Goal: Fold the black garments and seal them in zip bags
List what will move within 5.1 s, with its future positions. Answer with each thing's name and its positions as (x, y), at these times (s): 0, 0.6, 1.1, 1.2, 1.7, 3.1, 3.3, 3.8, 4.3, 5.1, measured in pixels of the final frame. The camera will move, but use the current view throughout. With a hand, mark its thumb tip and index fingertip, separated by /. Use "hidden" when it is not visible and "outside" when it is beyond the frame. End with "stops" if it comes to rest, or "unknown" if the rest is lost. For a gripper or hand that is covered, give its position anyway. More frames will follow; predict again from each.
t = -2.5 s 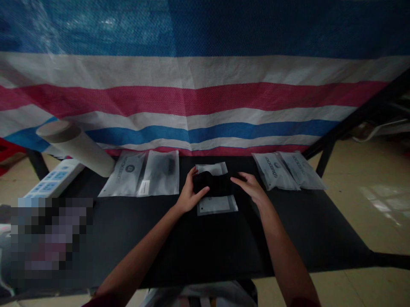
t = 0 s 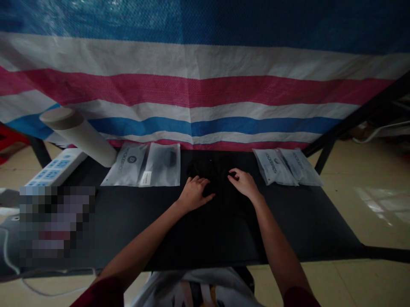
black garment: (217, 186) (203, 189) (206, 190) (208, 190) (209, 184) (208, 181) (208, 181) (209, 180) (209, 181) (218, 182)
left hand: (214, 195)/(213, 184) (161, 169)/(155, 160) (167, 167)/(167, 169) (174, 171)/(168, 172) (169, 158)/(166, 153) (211, 197)/(205, 170) unknown
right hand: (229, 177)/(228, 174) (228, 177)/(227, 174) (236, 173)/(237, 177) (237, 174)/(238, 178) (237, 172)/(236, 169) (227, 177)/(226, 170) (228, 176)/(226, 171) (230, 176)/(228, 173) (234, 172)/(232, 170) (236, 174)/(235, 171)

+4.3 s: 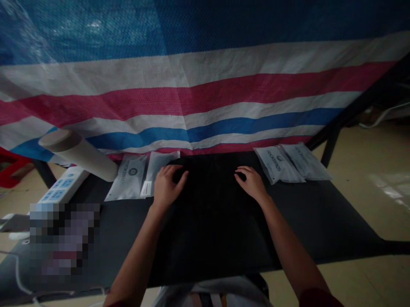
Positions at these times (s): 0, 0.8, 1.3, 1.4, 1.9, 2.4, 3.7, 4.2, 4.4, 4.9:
black garment: (211, 186) (221, 186) (221, 191) (217, 193) (216, 196) (216, 185) (218, 192) (217, 194) (216, 194) (216, 202)
left hand: (187, 173)/(183, 169) (210, 175)/(209, 174) (209, 205)/(210, 189) (196, 218)/(203, 198) (188, 215)/(198, 209) (188, 184)/(189, 187) (190, 192)/(194, 189) (181, 192)/(191, 193) (189, 195)/(195, 187) (196, 204)/(194, 205)
right hand: (236, 174)/(234, 172) (238, 175)/(237, 173) (241, 183)/(239, 180) (241, 202)/(239, 194) (250, 218)/(242, 210) (244, 181)/(246, 185) (249, 190)/(243, 194) (254, 191)/(247, 197) (249, 185)/(241, 187) (232, 220)/(227, 215)

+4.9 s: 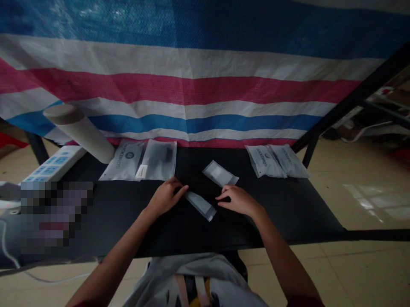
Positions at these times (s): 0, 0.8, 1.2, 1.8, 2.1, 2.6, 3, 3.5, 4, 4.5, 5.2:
black garment: (206, 188) (209, 193) (206, 191) (204, 192) (203, 189) (207, 176) (203, 173) (205, 170) (218, 174) (215, 175) hidden
frosted zip bag with logo: (203, 203) (203, 203) (203, 203) (203, 203) (203, 203) (203, 203) (203, 203) (203, 203) (199, 165) (197, 161) (200, 166)
left hand: (188, 188)/(186, 190) (200, 178)/(200, 173) (202, 174)/(198, 163) (203, 178)/(203, 179) (203, 176)/(204, 171) (201, 171)/(208, 176) (196, 163)/(204, 170) (203, 169)/(200, 165) (197, 177)/(199, 178) (204, 177)/(205, 180) (209, 191)/(212, 185)
right hand: (220, 205)/(216, 201) (205, 183)/(204, 171) (205, 178)/(204, 170) (211, 178)/(206, 171) (209, 176)/(206, 174) (216, 167)/(219, 158) (214, 176)/(207, 173) (208, 170)/(205, 166) (225, 167)/(215, 168) (213, 170)/(212, 170) (211, 179)/(215, 192)

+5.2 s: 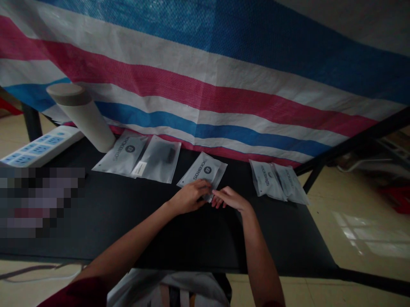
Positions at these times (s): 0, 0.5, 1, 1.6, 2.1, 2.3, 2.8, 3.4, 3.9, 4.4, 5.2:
frosted zip bag with logo: (204, 175) (195, 173) (222, 198) (281, 172) stops
frosted zip bag with white label: (158, 159) (158, 159) (158, 159) (158, 159) (165, 170) (193, 211) (197, 214) (193, 190) (195, 188) (198, 189) (215, 181)
left hand: (207, 203)/(211, 197) (207, 194)/(209, 198) (227, 230)/(228, 232) (208, 189)/(210, 185) (186, 175)/(181, 157) (207, 188)/(201, 171) (202, 177)/(202, 179) (207, 159)/(207, 160) (196, 171)/(196, 166) (199, 176)/(198, 166) (200, 180)/(198, 165)
right hand: (211, 191)/(212, 204) (208, 189)/(210, 196) (241, 174)/(241, 179) (308, 183)/(303, 181) (321, 188)/(326, 187) (253, 174)/(250, 173) (205, 175)/(204, 177) (203, 210)/(204, 213) (208, 178)/(208, 175) (210, 178)/(209, 178) (225, 176)/(227, 173)

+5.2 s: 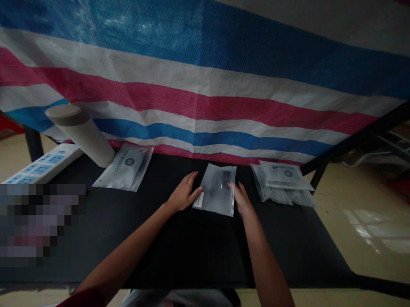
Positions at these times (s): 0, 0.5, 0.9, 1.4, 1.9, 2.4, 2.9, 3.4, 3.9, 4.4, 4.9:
frosted zip bag with white label: (216, 190) (203, 185) (207, 187) (207, 191) (215, 211) stops
black garment: (225, 180) (231, 182) (236, 184) (227, 177) (206, 184) (207, 191) (206, 188) (208, 186) (208, 179) stops
left hand: (201, 189)/(199, 174) (193, 180)/(193, 180) (200, 192)/(198, 180) (200, 195)/(202, 182) (201, 198)/(199, 170) (192, 200)/(199, 177) (193, 191)/(194, 170) (187, 190)/(193, 177) (190, 186)/(190, 183) (196, 184)/(200, 185) (200, 196)/(201, 186)

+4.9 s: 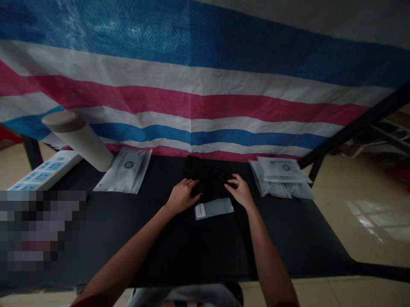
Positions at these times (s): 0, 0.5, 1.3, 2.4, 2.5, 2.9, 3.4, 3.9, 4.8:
black garment: (209, 179) (205, 186) (200, 194) (199, 190) (199, 190) (199, 189) (197, 189) (212, 191) (210, 192)
left hand: (200, 194)/(201, 184) (164, 167)/(171, 172) (172, 173)/(167, 163) (194, 188)/(189, 172) (192, 187)/(188, 172) (171, 170)/(168, 161) (162, 179)/(155, 177) (210, 183)/(210, 180) (182, 217)/(191, 204)
right hand: (226, 183)/(229, 176) (246, 175)/(239, 171) (228, 184)/(232, 172) (217, 189)/(222, 176) stops

